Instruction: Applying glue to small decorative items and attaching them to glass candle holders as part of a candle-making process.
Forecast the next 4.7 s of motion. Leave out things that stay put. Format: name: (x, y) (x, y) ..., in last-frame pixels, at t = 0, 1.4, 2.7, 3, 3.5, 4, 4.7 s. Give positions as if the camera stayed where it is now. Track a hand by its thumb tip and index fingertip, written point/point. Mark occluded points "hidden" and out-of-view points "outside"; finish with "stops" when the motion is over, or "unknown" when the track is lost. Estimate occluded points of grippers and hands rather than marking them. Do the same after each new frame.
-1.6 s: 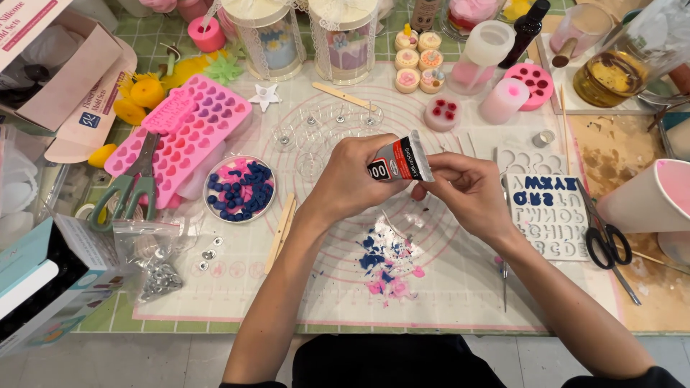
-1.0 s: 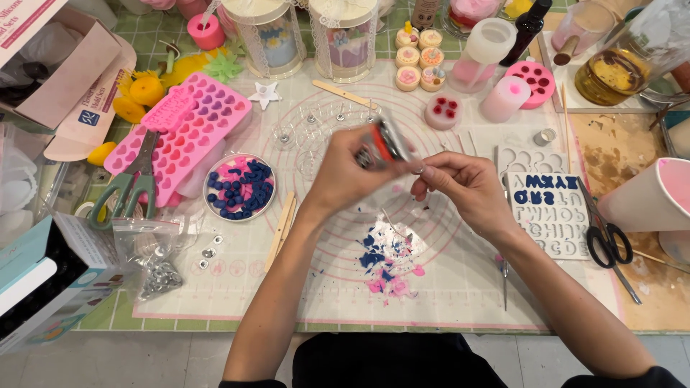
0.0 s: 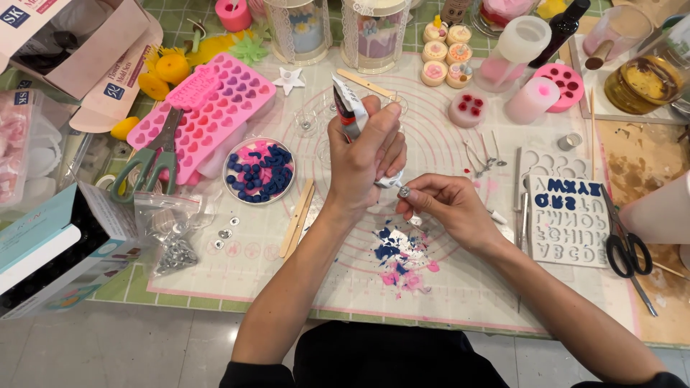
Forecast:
glue tube: (361, 131) (241, 111) (234, 110) (233, 109) (232, 108) (233, 113) (238, 115)
candle wick with metal tab: (404, 192) (344, 131) hidden hidden hidden hidden hidden
left hand: (394, 109)/(372, 135) (222, 67)/(232, 105) (219, 66)/(230, 105) (217, 66)/(228, 105) (216, 68)/(229, 105) (209, 73)/(222, 105) (216, 74)/(227, 107)
right hand: (413, 194)/(401, 197) (350, 130)/(351, 125) (337, 131)/(338, 127) stops

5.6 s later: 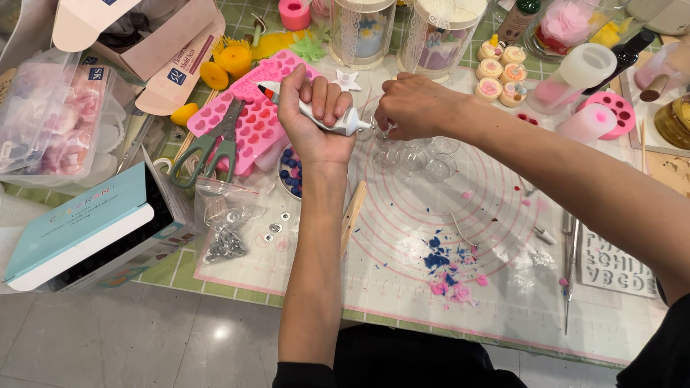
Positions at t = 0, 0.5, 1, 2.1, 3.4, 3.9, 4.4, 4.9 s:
right hand: (393, 137)/(390, 129) (392, 133)/(394, 133) (389, 134)/(392, 132) (392, 135)/(393, 133) (388, 133)/(393, 132) (394, 136)/(389, 131) (463, 118)/(459, 110) (554, 192)/(560, 187)

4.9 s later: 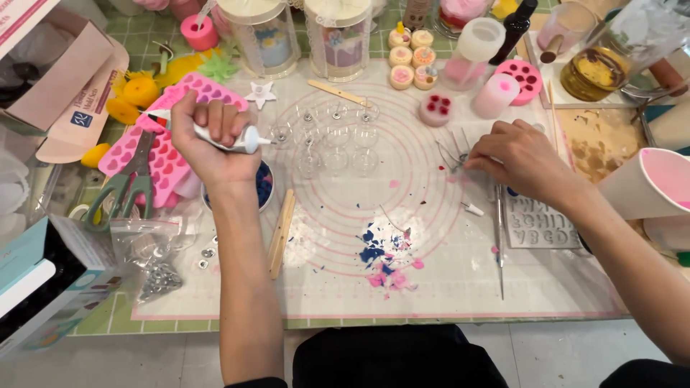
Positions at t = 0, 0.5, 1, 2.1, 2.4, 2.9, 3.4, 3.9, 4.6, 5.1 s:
glue tube: (207, 129) (214, 127) (225, 125) (411, 148) (411, 149) (412, 149) (390, 133) (337, 137) (350, 139) (350, 140)
candle wick with metal tab: (453, 169) (450, 168) (424, 170) hidden hidden hidden (429, 156) (404, 183) (397, 194) (403, 189)
left hand: (188, 94)/(196, 124) (196, 87)/(203, 119) (215, 82)/(223, 117) (429, 168)/(429, 152) (429, 169)/(428, 154) (430, 169)/(428, 154) (422, 145)/(409, 145) (344, 101)/(339, 135) (371, 111)/(356, 141) (370, 112)/(356, 139)
right hand: (469, 165)/(475, 159) (463, 172)/(449, 166) (436, 176)/(430, 166) (439, 165)/(427, 158) (439, 167)/(429, 160) (440, 168)/(429, 161) (438, 165)/(430, 160) (413, 186)/(408, 187) (408, 196)/(399, 197) (411, 190)/(403, 195)

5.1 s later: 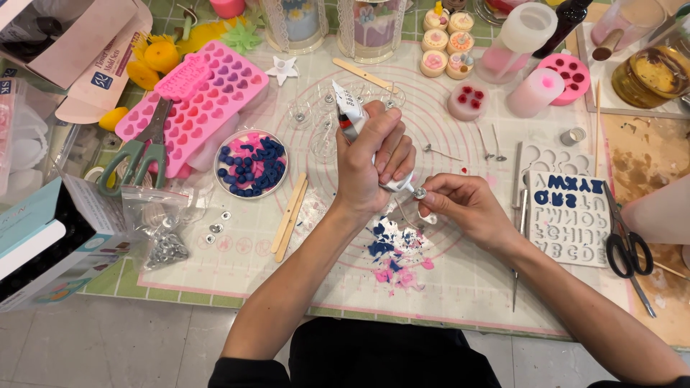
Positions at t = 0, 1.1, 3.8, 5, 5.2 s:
glue tube: (367, 140) (215, 118) stops
candle wick with metal tab: (419, 193) (354, 127) hidden (353, 130) (354, 126)
left hand: (391, 112)/(373, 140) (186, 71)/(204, 107) (192, 70)/(207, 106) stops
right hand: (428, 196)/(419, 200) (361, 130)/(363, 125) (358, 130)/(364, 126) (363, 131)/(357, 126) (360, 121)/(360, 109)

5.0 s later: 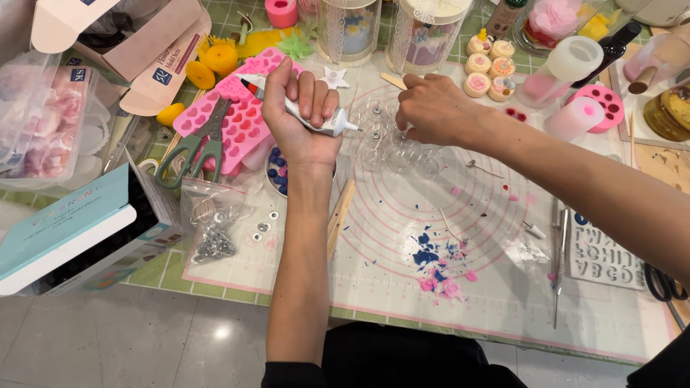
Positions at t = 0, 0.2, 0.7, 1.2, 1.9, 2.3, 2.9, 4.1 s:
glue tube: (293, 106) (296, 107) (316, 105) (409, 99) (475, 163) (476, 170) (474, 169) (411, 124)
candle wick with metal tab: (471, 163) (471, 163) (476, 163) (498, 156) (495, 184) (493, 193) (494, 192) (461, 194)
left hand: (281, 61)/(287, 96) (282, 61)/(288, 96) (308, 60)/(311, 97) (445, 114)/(434, 112) (495, 191)/(503, 172) (489, 200)/(507, 180) (492, 201)/(504, 180) (441, 100)/(418, 126)
right hand: (413, 136)/(408, 130) (420, 124)/(420, 113) (484, 172)/(488, 161) (503, 165)/(497, 160) (505, 188)/(492, 184) (498, 198)/(488, 198) (505, 198)/(493, 201) (475, 198)/(461, 201)

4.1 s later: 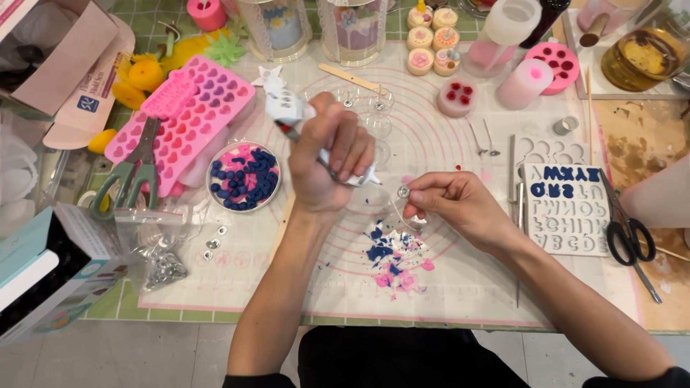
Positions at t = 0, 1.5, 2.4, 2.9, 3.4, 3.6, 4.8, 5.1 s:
glue tube: (313, 138) (342, 143) (253, 129) (251, 126) (250, 125) (251, 126) (250, 127) (240, 127)
candle wick with metal tab: (403, 191) (398, 200) (376, 126) (371, 132) stops
left hand: (336, 110)/(324, 138) (374, 121)/(348, 147) (256, 88)/(252, 121) (254, 87)/(250, 121) (253, 87)/(250, 121) (253, 87)/(249, 121) (251, 87)/(248, 121) (245, 88)/(241, 122)
right hand: (418, 193)/(407, 197) (412, 201)/(402, 207) (383, 126)/(383, 119) (378, 129)/(376, 129) (375, 131)/(374, 131) (374, 130)/(374, 131) (374, 131)/(372, 120) (438, 121)/(436, 110)

